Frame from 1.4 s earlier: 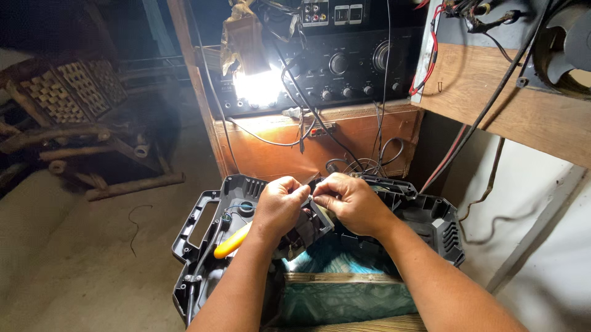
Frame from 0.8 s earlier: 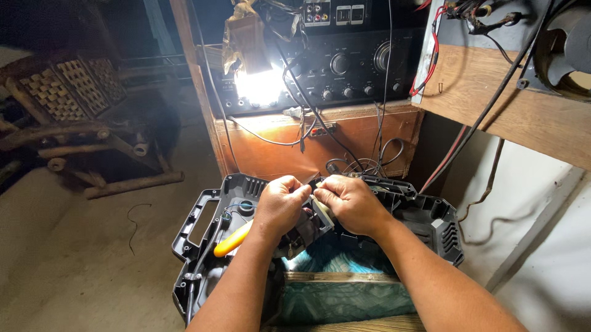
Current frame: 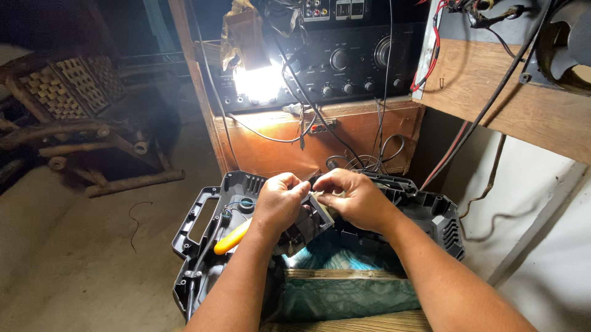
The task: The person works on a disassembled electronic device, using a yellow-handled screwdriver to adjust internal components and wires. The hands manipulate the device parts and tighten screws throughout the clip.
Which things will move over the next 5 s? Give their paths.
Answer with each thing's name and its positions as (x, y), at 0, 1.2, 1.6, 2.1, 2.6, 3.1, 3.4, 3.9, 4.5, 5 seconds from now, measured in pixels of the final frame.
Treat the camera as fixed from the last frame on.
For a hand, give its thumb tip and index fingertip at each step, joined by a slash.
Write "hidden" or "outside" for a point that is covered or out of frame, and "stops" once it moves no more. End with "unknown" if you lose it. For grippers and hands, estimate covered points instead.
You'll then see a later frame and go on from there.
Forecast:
left hand: (309, 185)/(304, 193) (309, 183)/(304, 193) (308, 183)/(305, 193) (308, 183)/(306, 193) (306, 184)/(309, 188) (321, 206)/(314, 201) (318, 207)/(315, 205) stops
right hand: (317, 199)/(313, 192) (316, 188)/(327, 200) (319, 195)/(318, 194) (319, 189)/(322, 201) (317, 194)/(318, 194) (320, 190)/(320, 191) (322, 190)/(309, 180) (325, 197)/(312, 189) (328, 199)/(314, 194) (325, 200)/(314, 195)

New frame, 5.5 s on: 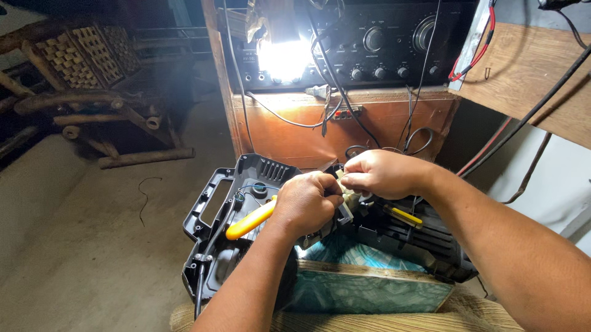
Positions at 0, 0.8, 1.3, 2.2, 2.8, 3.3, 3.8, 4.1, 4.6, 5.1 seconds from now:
right hand: (341, 183)/(354, 194) (347, 184)/(342, 185) (342, 184)/(342, 189) (351, 186)/(340, 179) (344, 182)/(345, 189) (339, 177)/(346, 185) (344, 185)/(337, 179) (346, 184)/(338, 181) (345, 181)/(340, 183) (338, 177)/(346, 187)

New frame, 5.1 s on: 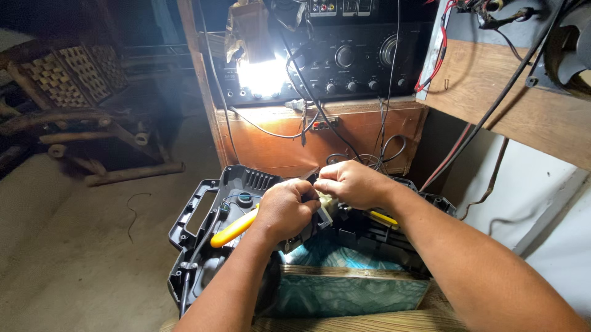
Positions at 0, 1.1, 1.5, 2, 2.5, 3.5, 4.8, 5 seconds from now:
thin electrical wire: (316, 189) (319, 190) (318, 189) (315, 185) (318, 190) (295, 188) (315, 169) (313, 169)
left hand: (319, 205)/(314, 200) (318, 207)/(315, 200) (318, 206)/(314, 200) (318, 207)/(315, 200) (318, 206)/(314, 201) (262, 151)/(275, 148) (309, 171)/(311, 170) (309, 175)/(311, 174)
right hand: (317, 187)/(325, 196) (326, 191)/(320, 191) (322, 188)/(324, 194) (316, 180)/(322, 189) (323, 189)/(320, 190) (305, 190)/(300, 180) (321, 168)/(318, 169) (322, 168)/(316, 167)

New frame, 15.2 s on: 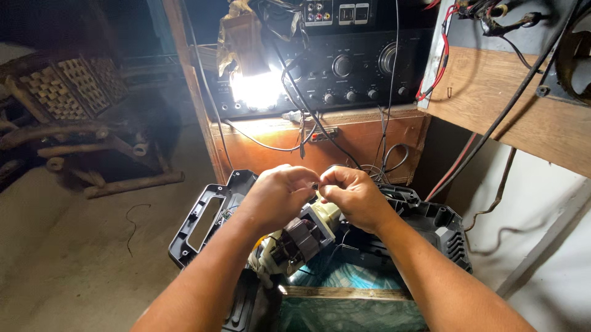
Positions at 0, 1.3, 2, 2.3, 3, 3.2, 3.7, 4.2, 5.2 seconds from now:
left hand: (309, 194)/(313, 183) (307, 196)/(308, 194) stops
right hand: (324, 191)/(320, 193) (317, 197)/(311, 182) (323, 184)/(329, 198) (323, 199)/(318, 182) (320, 188)/(322, 197) (318, 186)/(323, 200) (318, 191)/(317, 194) (320, 182)/(329, 199) (319, 188)/(320, 203)

